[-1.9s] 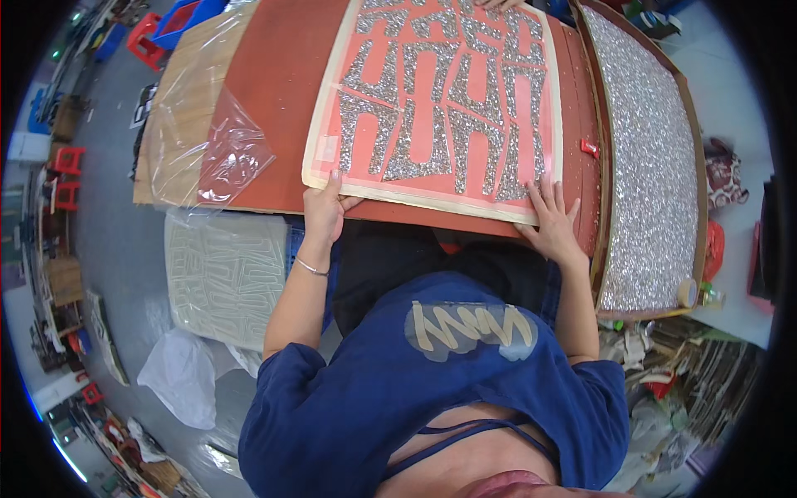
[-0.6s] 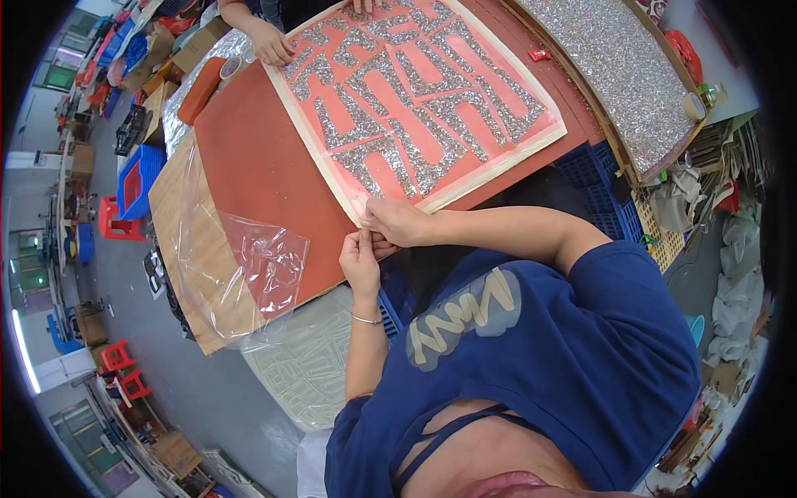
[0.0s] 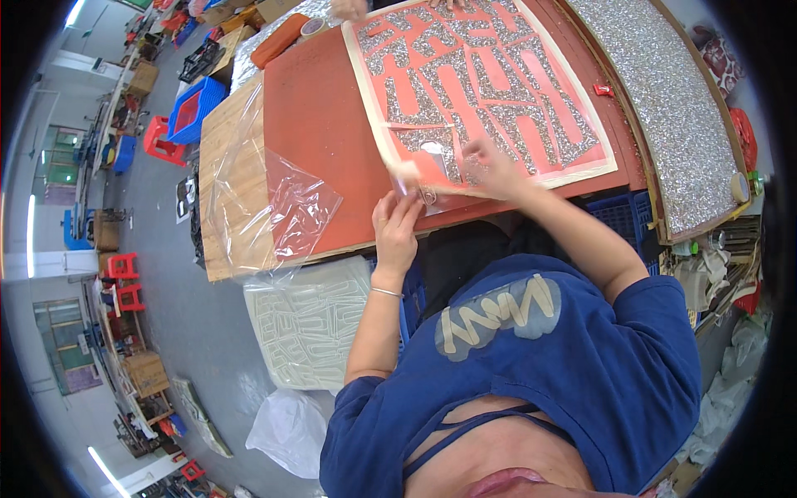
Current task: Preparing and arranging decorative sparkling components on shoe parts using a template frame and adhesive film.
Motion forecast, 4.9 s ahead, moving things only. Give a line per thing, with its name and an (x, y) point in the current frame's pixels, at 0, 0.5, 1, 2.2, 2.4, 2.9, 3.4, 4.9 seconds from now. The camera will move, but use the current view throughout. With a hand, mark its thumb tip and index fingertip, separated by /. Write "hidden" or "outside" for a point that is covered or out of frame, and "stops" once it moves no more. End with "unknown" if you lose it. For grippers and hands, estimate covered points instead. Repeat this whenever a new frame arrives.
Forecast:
pink cut-out template frame with cream border: (471, 95) (483, 88) (500, 92) (490, 90) (490, 90) (501, 87) (498, 49) (479, 98)
long pink cut-out strip: (463, 107) (463, 107) (463, 107) (457, 84) (584, 8) (588, 55) stops
long pink cut-out strip: (552, 96) (552, 96) (552, 96) (552, 96) (552, 96) (552, 96) (546, 103) (598, 23)
left hand: (404, 213)/(406, 196) (453, 213)/(435, 196) (466, 203)/(460, 186) (501, 198)/(495, 181) (492, 197)/(485, 183) (534, 194)/(532, 181) (531, 224)/(524, 187) (562, 202)/(558, 178)
right hand: (460, 165)/(465, 149) (493, 179)/(490, 169) (512, 193)/(507, 167) (486, 99)/(485, 95) (582, 15)/(582, 5) (537, 193)/(535, 165) (585, 51)/(578, 47) (626, 47)/(623, 38)

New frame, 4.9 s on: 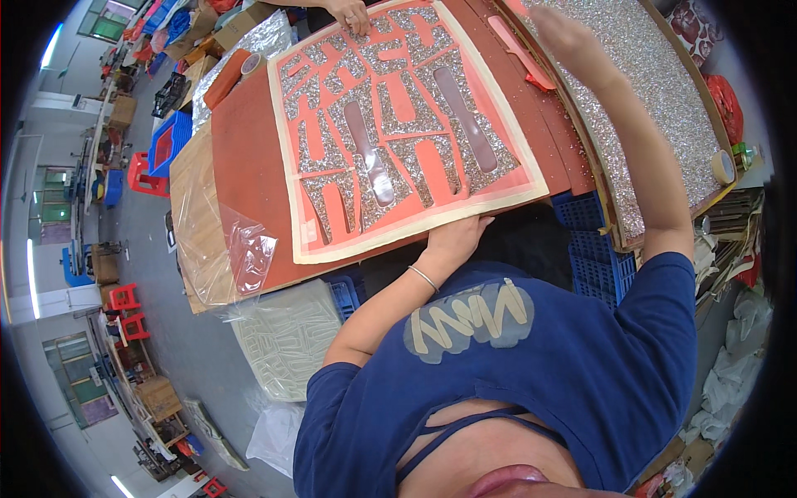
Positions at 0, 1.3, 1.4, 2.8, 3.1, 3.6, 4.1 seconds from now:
long pink cut-out strip: (517, 10) (513, 59) stops
left hand: (491, 219)/(484, 194) (474, 220)/(472, 200) (475, 227)/(475, 209) (417, 172)/(394, 155) (403, 186)/(378, 168) (372, 191)/(342, 176) (370, 199)/(345, 184)
right hand: (548, 33)/(543, 22) (541, 80)/(529, 80) (538, 118)/(532, 116) (397, 64)/(403, 59) (386, 184)/(370, 178) (360, 494)/(306, 450) (323, 149)/(317, 148)

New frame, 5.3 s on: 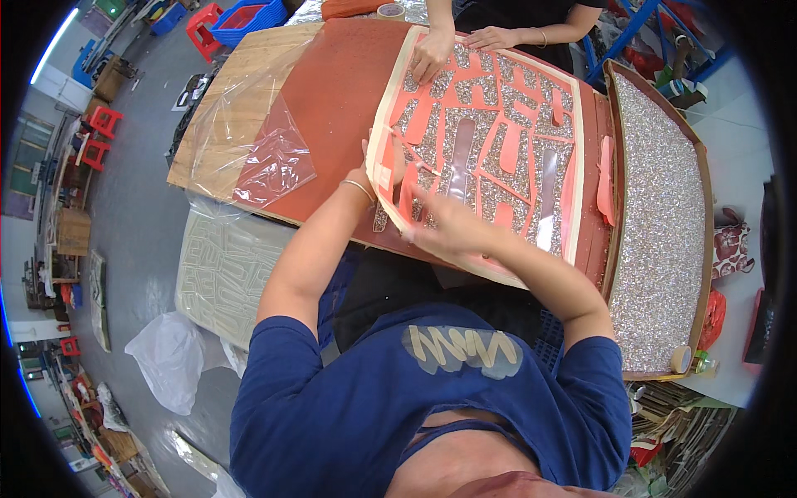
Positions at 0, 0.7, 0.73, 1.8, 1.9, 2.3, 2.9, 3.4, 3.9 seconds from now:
pink cut-out template frame with cream border: (486, 143) (494, 85) (496, 84) (480, 151) (477, 149) (491, 144) (603, 195) (634, 209) (654, 130)
left hand: (402, 153)/(397, 137) (399, 114)/(396, 99) (399, 114)/(396, 98) (449, 185)/(442, 153) (452, 187)/(444, 154) (447, 159)/(431, 128) (478, 195)/(464, 160) (526, 248)/(526, 222) (532, 278)/(539, 244)
right hand: (412, 219)/(415, 186) (554, 116)/(536, 114) (562, 115)/(543, 112) (505, 170)/(508, 162) (505, 172)/(507, 165) (558, 115)/(555, 110) (530, 238)/(537, 215) (626, 284)/(615, 256) unknown

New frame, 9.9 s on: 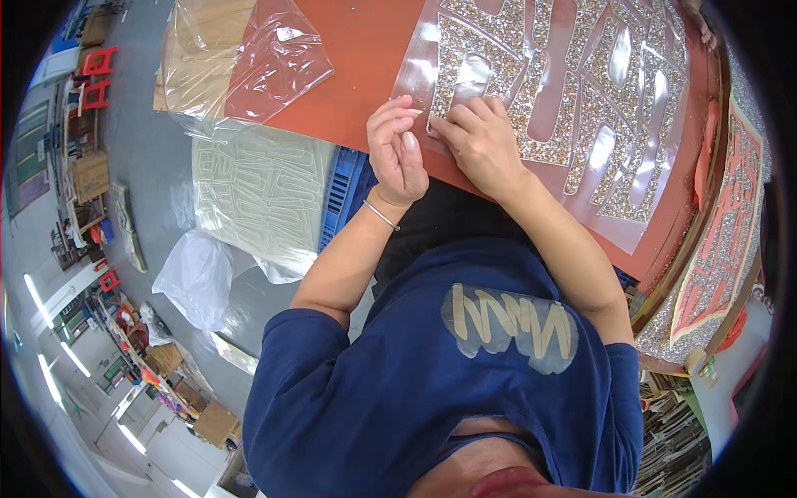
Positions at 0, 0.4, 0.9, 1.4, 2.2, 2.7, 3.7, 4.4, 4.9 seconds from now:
clear adhesive sheet with rhinestone shapes: (560, 93) (560, 93) (560, 93) (560, 93) (600, 106) (630, 113) stops
left hand: (408, 135)/(408, 120) (416, 135)/(418, 124) (402, 146)/(402, 136) (440, 174)/(418, 115) (455, 158)/(453, 130) (468, 180)/(490, 162) (547, 231)/(559, 176) (559, 180)/(545, 179) outside
right hand: (445, 135)/(438, 124) (447, 132)/(440, 123) (468, 173)/(463, 162) (670, 306)/(672, 301) (665, 294)/(667, 291) (573, 197)/(575, 188) (650, 312)/(653, 309) (656, 299)/(657, 302) (676, 269)/(682, 259)

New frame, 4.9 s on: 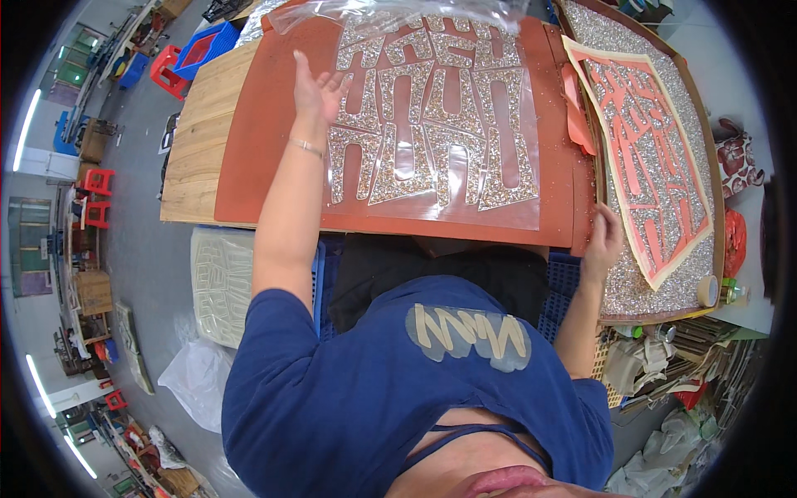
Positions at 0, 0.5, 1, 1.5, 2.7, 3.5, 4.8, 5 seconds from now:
thin crinkled clear plastic film: (398, 15) (398, 15) (397, 30) (392, 49) (466, 85) (459, 58) (432, 170) (433, 169)
left hand: (300, 56)/(311, 73) (284, 35)/(315, 31) (330, 36)/(332, 34) (332, 81)/(338, 76) (392, 167)/(393, 152) (366, 127)/(365, 115) (331, 176)/(337, 179) (313, 153)/(317, 155)
right hand: (601, 217)/(601, 206) (544, 91)/(521, 87) (492, 77)/(486, 86) (494, 106)/(486, 107) (565, 163)/(560, 157) (534, 124)/(531, 128) (513, 288)/(511, 286) (515, 288)/(515, 286)

